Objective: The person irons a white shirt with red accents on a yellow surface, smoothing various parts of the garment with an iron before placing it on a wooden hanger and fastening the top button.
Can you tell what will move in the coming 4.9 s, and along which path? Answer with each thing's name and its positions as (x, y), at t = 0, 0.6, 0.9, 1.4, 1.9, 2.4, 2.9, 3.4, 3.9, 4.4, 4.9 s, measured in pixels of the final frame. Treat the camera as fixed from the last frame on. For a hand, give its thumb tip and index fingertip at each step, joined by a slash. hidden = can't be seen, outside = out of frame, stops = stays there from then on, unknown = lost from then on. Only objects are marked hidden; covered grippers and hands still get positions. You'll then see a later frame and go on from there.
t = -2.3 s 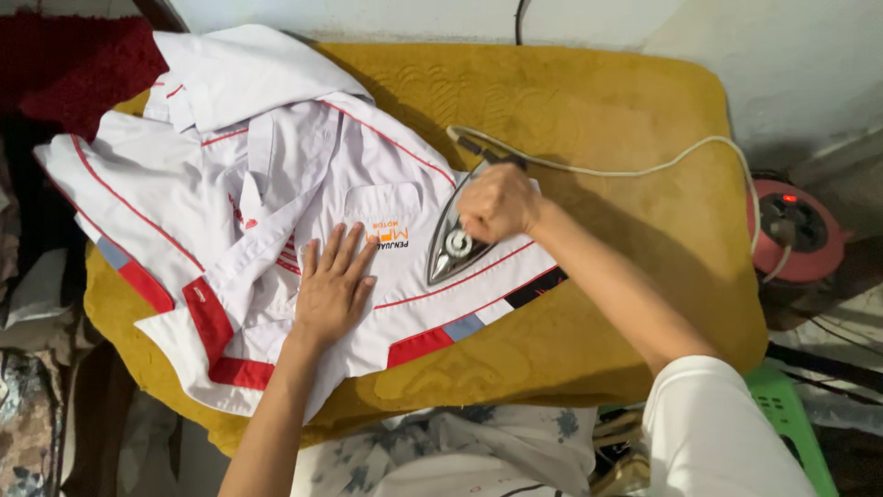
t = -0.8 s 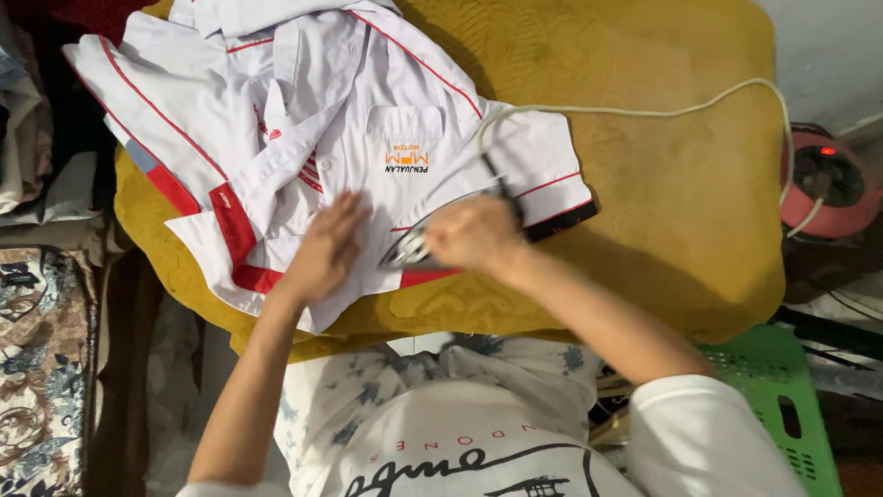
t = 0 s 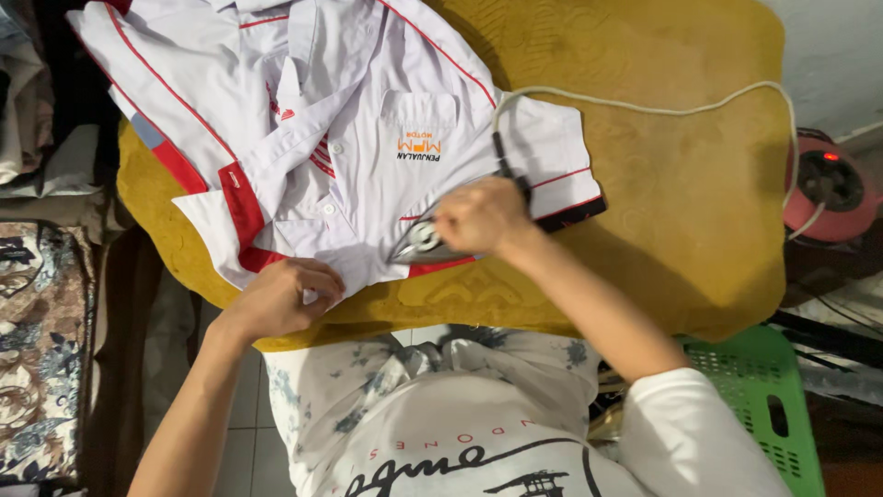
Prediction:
white shirt with red accents: (328, 131) (339, 123) (339, 123) (339, 123) (339, 123) (323, 69) (304, 84) (392, 292) (382, 196) (409, 332) (412, 228)
black and chrome corded iron: (455, 232) (561, 185) (566, 189) (594, 119) (664, 111) (680, 126) stops
left hand: (325, 302)/(335, 298) (436, 230)/(446, 188) (437, 234)/(449, 192) (442, 233)/(452, 188) (447, 274)/(447, 203) (386, 146)/(375, 139) (377, 97)/(376, 98) (283, 215)/(300, 213) (349, 92)/(344, 94) (390, 287)/(387, 287) (372, 105)/(372, 81)
right hand: (445, 213)/(454, 220) (552, 159)/(554, 170) (552, 178)/(560, 187) (584, 85)/(587, 101) (678, 67)/(686, 78) (525, 183)/(520, 155) (558, 168)/(560, 161) (585, 194)/(566, 176) (526, 146)/(530, 141) (540, 211)/(548, 194) (557, 137)/(575, 113)

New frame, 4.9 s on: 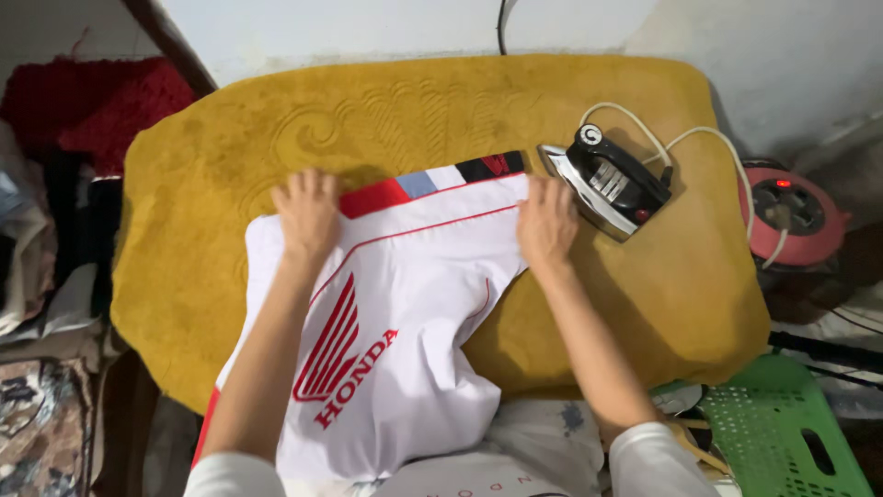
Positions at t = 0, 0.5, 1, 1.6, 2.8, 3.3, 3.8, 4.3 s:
black and chrome corded iron: (607, 182) (607, 182) (536, 218) (434, 232) (447, 251) (485, 198) (563, 201) (658, 194)
left hand: (342, 207)/(339, 186) (412, 262)/(385, 215) (335, 220)/(330, 194) (292, 221)/(273, 223) (293, 223)/(284, 224) (287, 222)/(281, 226) (285, 221)/(279, 224) (367, 222)/(343, 197)
right hand: (517, 205)/(529, 182) (537, 193)/(572, 151) (514, 213)/(539, 188) (411, 227)/(435, 202) (433, 245)/(451, 216) (461, 180)/(492, 163) (550, 170)/(586, 162) (537, 238)/(559, 248)

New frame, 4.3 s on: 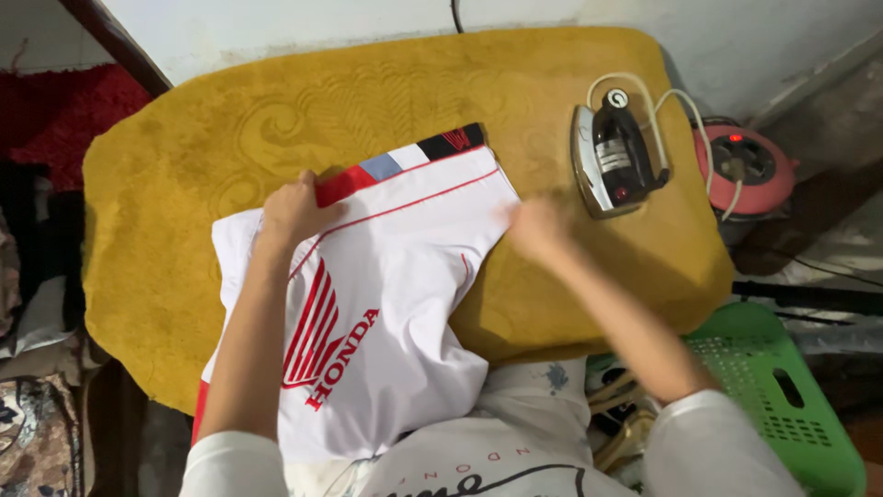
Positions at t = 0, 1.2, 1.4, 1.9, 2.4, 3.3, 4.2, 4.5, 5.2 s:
white shirt with red accents: (370, 293) outside (340, 129) (341, 193) (358, 190) (379, 223) (369, 205) (344, 209) (347, 209)
left hand: (337, 211)/(311, 188) outside (196, 175)/(213, 157) (191, 272)/(177, 272) (210, 305)/(196, 275) (112, 280)/(82, 272) (177, 154)/(101, 90) (281, 319)/(255, 278) (184, 373)/(176, 373)
right hand: (503, 215)/(526, 223) outside (486, 200)/(481, 201) (435, 209)/(443, 184) (575, 222)/(582, 216) (568, 227)/(572, 226) (528, 81)/(555, 41) (458, 265)/(462, 219) (595, 259)/(605, 248)

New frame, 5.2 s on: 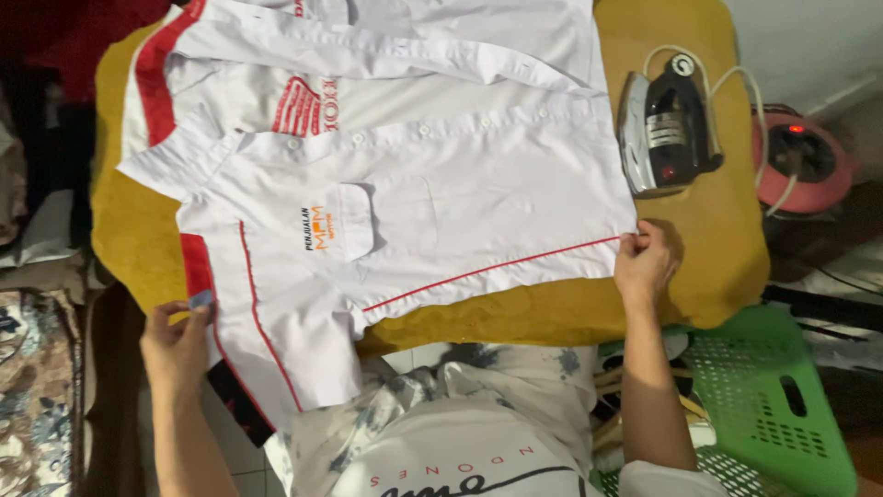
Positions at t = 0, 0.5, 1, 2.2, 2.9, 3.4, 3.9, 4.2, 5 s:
white shirt with red accents: (379, 159) (381, 163) (380, 172) (380, 172) (364, 160) (353, 165) (406, 161) stops
black and chrome corded iron: (666, 127) (666, 127) (666, 127) (413, 230) (345, 252) (346, 278) (401, 281) (516, 249) (354, 211)
left hand: (201, 310)/(192, 309) (221, 339)/(178, 323) (230, 189)/(201, 152) (238, 253)/(233, 246) (221, 297)/(222, 304) (212, 292)/(210, 300) (258, 251)/(249, 225) (318, 238)/(287, 199) (255, 217)/(222, 187)
right hand: (626, 237)/(638, 227) (630, 249)/(649, 237) (506, 174)/(512, 132) (399, 244)/(419, 206) (304, 238)/(331, 241) (312, 267)/(317, 249) (386, 302)/(419, 284) (502, 237)/(531, 237) (307, 203)/(345, 198)

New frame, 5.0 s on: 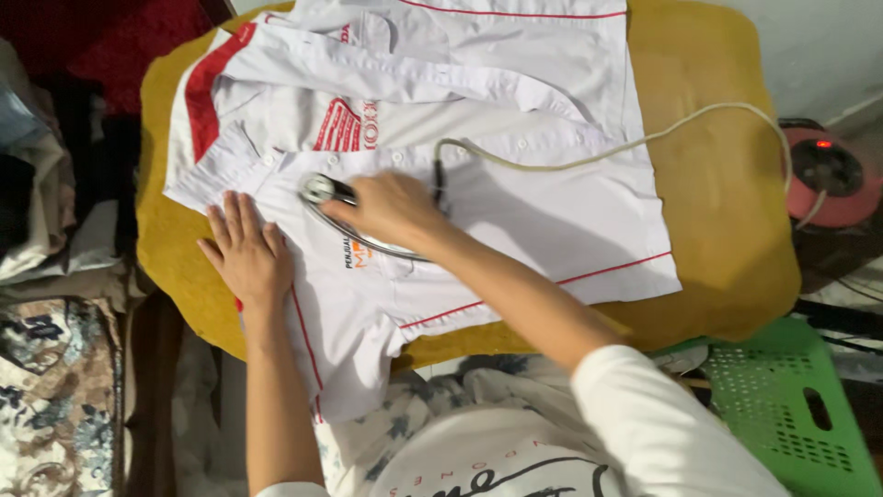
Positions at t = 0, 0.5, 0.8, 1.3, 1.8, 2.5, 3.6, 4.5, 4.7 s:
black and chrome corded iron: (370, 218) (511, 196) (532, 214) (551, 193) (589, 167) (659, 170) (609, 244) (397, 275) (307, 262)
left hand: (270, 224)/(239, 194) (258, 222)/(222, 194) (334, 221)/(304, 177) (353, 214)/(315, 172) (352, 214)/(315, 171) (343, 225)/(306, 186) (362, 258)/(328, 217) (229, 327)/(191, 295) (256, 335)/(202, 310)
right hand: (325, 210)/(361, 206) (492, 173)/(509, 173) (516, 205)/(529, 201) (533, 171)/(549, 175) (577, 137)/(588, 149) (658, 138)/(675, 160) (600, 249)/(609, 236) (376, 292)/(389, 270) (254, 274)/(294, 259)

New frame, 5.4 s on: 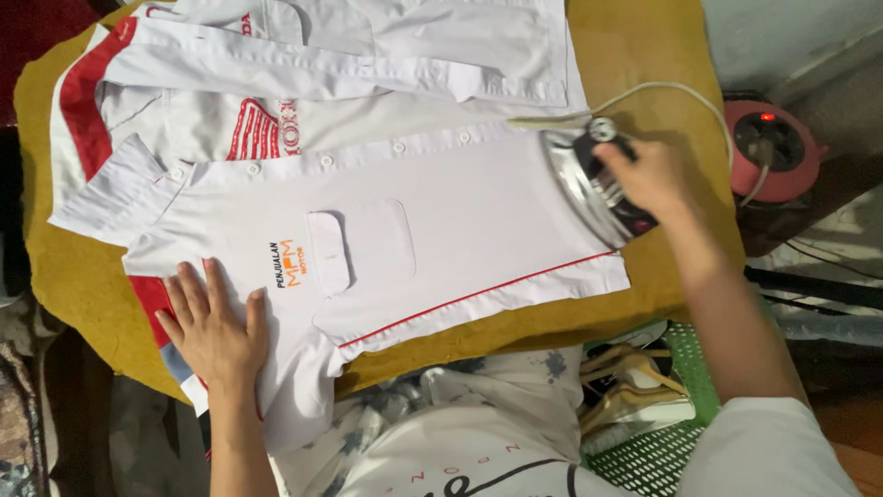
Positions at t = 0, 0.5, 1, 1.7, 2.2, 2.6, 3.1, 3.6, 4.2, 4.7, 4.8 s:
white shirt with red accents: (338, 179) (338, 179) (334, 188) (373, 240) (372, 240) (394, 271) (399, 275) (384, 241) (377, 243) (366, 231) (365, 220)
black and chrome corded iron: (604, 182) (677, 134) stops
left hand: (259, 291)/(206, 259) (214, 300)/(163, 283) (218, 371)/(212, 368) (188, 185)/(176, 147) (125, 165)/(102, 162) (223, 358)/(231, 337) (250, 92)/(248, 76) (142, 131)/(128, 157) (97, 155)/(89, 172) (162, 78)/(140, 73) (168, 74)/(137, 61)
right hand: (599, 149)/(612, 145) (661, 126)/(679, 125) (596, 228)/(619, 207) (572, 99)/(582, 66) (570, 153)/(571, 144) (602, 202)/(607, 185) (554, 89)/(542, 61) (564, 86)/(570, 67) (566, 54)/(580, 51) (567, 56)/(580, 50) (571, 46)/(582, 38)

